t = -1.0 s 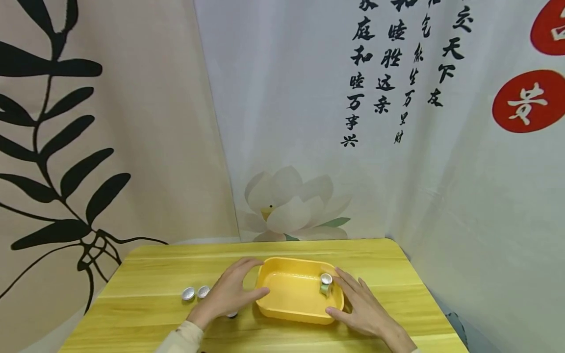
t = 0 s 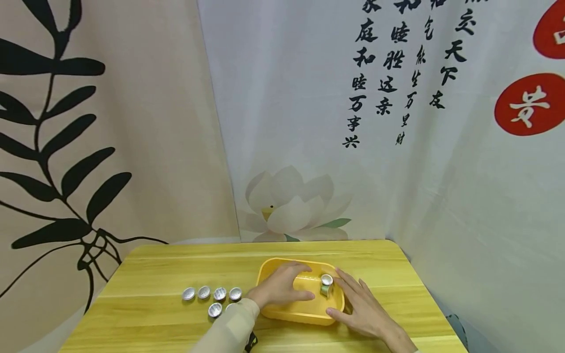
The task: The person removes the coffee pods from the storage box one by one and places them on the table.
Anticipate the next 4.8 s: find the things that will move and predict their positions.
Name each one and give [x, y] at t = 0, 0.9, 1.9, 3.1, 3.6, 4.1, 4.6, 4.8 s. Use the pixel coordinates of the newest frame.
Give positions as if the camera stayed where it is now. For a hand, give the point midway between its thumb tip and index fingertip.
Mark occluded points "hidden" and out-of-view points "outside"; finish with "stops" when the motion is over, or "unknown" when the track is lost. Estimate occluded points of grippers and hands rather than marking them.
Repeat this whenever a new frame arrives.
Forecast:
silver coffee pod: [325, 291] [325, 291] hidden [301, 288] [298, 290] [292, 287] [285, 289] [282, 289]
left hand: [308, 283] [324, 292] [318, 301] [302, 295] [299, 293] [291, 291] [283, 294] [281, 292]

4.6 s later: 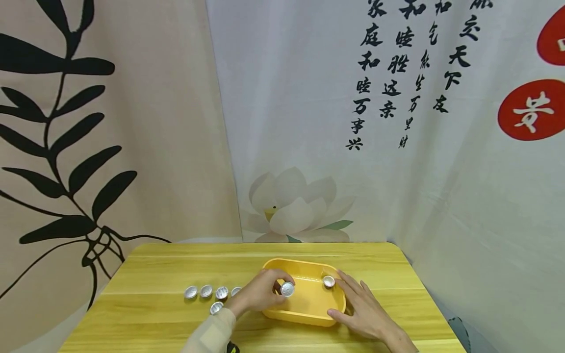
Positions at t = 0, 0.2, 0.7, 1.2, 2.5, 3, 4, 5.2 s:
silver coffee pod: [287, 289] [283, 289] [272, 285] [258, 284] [205, 296] [198, 303] [201, 310] [201, 308]
left hand: [285, 294] [283, 293] [272, 288] [260, 286] [208, 298] [200, 303] [202, 312] [202, 309]

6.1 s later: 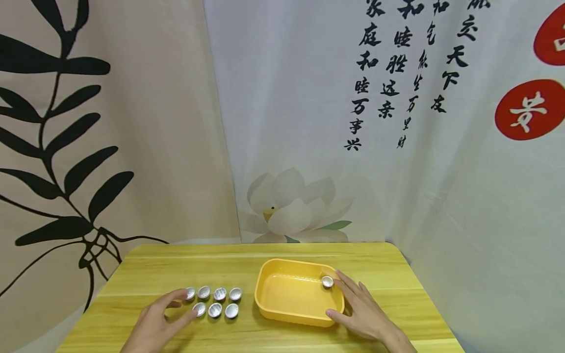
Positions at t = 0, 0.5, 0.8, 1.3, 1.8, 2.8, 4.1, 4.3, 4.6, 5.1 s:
silver coffee pod: [327, 281] [327, 281] [327, 281] [327, 281] [327, 281] [327, 281] [328, 282] [328, 283] [329, 286] [331, 292]
left hand: [191, 300] [213, 286] [233, 278] [260, 271] [284, 269] [310, 276] [325, 289] stops

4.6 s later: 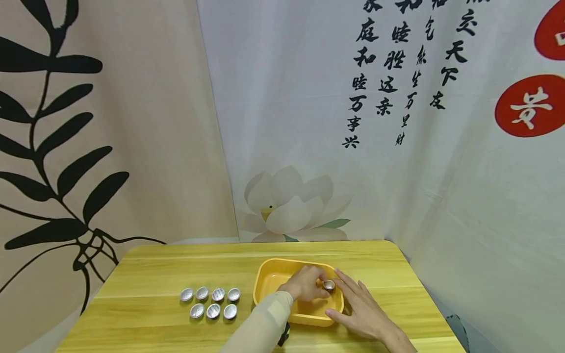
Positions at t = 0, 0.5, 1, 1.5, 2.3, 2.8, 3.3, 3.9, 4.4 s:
silver coffee pod: [328, 285] [330, 292] [330, 293] [322, 292] [311, 282] [305, 280] [291, 278] [266, 281] [237, 283]
left hand: [322, 290] [326, 290] [326, 295] [318, 293] [309, 284] [303, 280] [291, 280] [267, 285] [238, 285]

